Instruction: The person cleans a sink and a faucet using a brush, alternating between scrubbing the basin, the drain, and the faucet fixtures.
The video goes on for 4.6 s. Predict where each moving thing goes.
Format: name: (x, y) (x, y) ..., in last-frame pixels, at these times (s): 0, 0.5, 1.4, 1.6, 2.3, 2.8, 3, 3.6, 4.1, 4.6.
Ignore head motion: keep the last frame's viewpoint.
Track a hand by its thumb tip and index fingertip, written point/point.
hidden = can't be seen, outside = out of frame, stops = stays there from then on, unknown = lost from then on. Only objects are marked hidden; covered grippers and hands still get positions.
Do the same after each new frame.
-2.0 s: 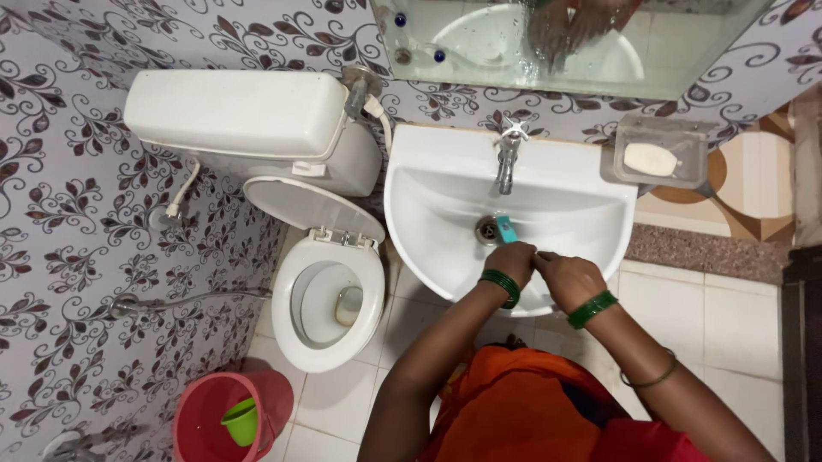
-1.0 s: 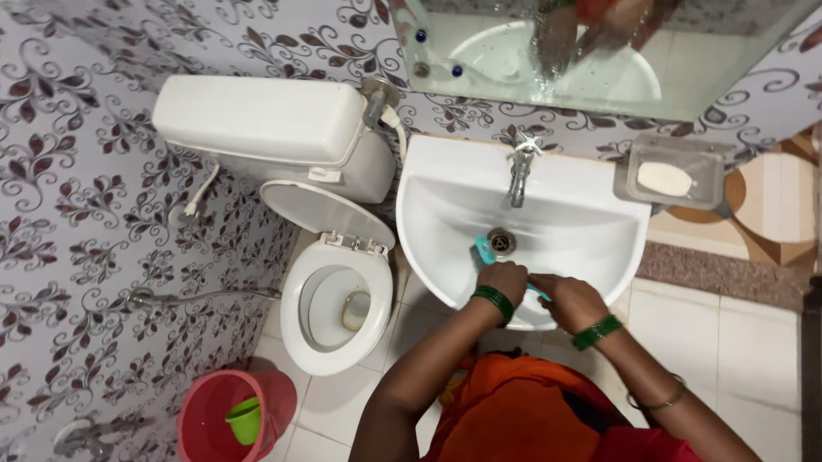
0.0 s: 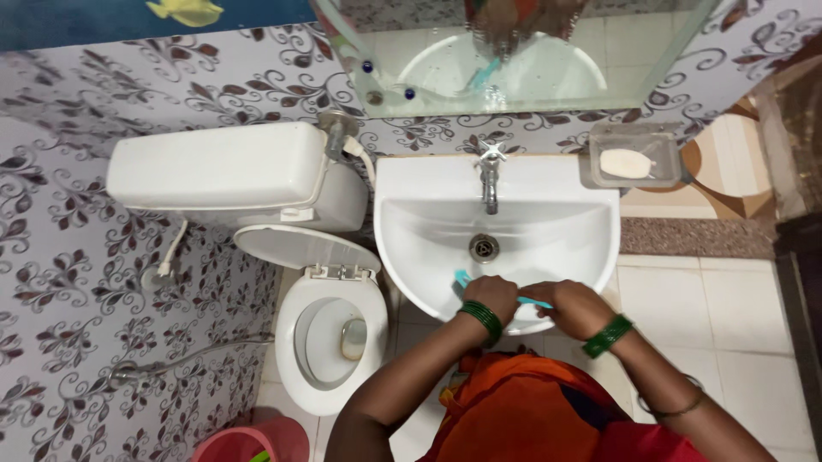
turquoise scrub brush: (465, 281) (441, 279) (430, 256) (424, 262) (431, 236) (405, 191) (420, 194) (471, 190) (480, 183) (490, 189)
left hand: (516, 305)/(505, 303) (479, 293)/(478, 295) (459, 273)/(459, 275) (459, 275)/(459, 277) (458, 259)/(458, 255) (428, 212)/(428, 199) (440, 217)/(441, 204) (476, 220)/(482, 207) (483, 215)/(491, 200) (493, 223)/(503, 206)
right hand: (541, 310)/(513, 291) (512, 305)/(497, 285) (482, 287)/(470, 264) (486, 288)/(471, 268) (496, 271)/(469, 249) (452, 231)/(432, 212) (465, 241)/(443, 216) (494, 251)/(482, 219) (498, 246)/(488, 214) (513, 254)/(502, 223)

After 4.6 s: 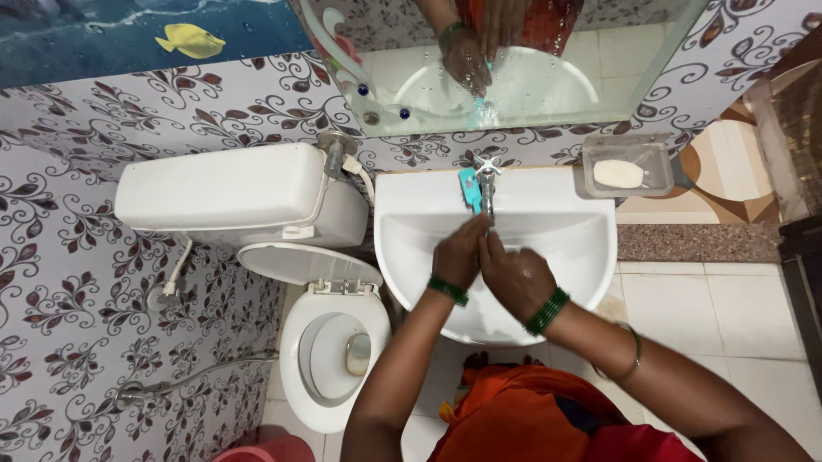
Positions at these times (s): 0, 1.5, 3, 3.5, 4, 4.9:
turquoise scrub brush: (475, 203) (474, 199) (474, 215) (516, 250) (516, 211) (518, 183)
left hand: (481, 235)/(489, 218) (477, 228)/(486, 213) (483, 251)/(491, 233) (550, 289)/(548, 266) (546, 241)/(551, 228) (550, 197)/(548, 194)
right hand: (500, 265)/(488, 235) (504, 242)/(492, 219) (511, 284)/(490, 256) (597, 334)/(551, 285) (577, 273)/(557, 243) (603, 207)/(570, 184)

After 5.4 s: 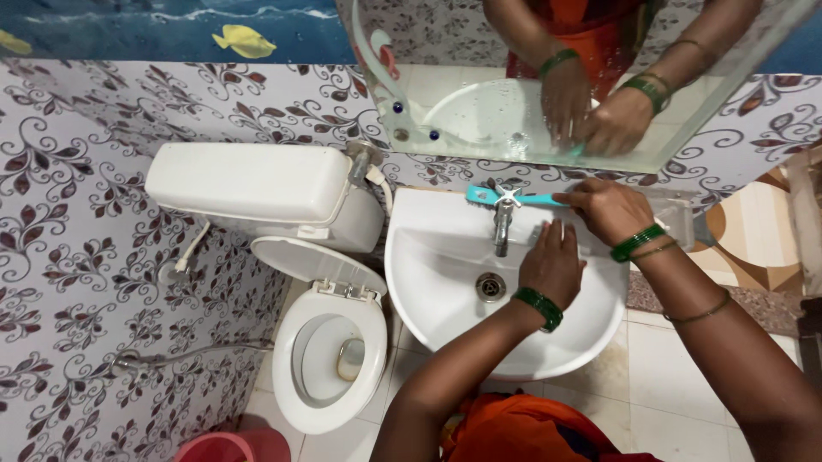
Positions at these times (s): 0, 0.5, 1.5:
turquoise scrub brush: (524, 199) (532, 212) (545, 257)
left hand: (582, 263)/(565, 222) (586, 249)/(577, 210) (581, 299)/(583, 282)
right hand: (576, 207)/(557, 196) (600, 235)/(586, 219) (587, 308)/(587, 294)

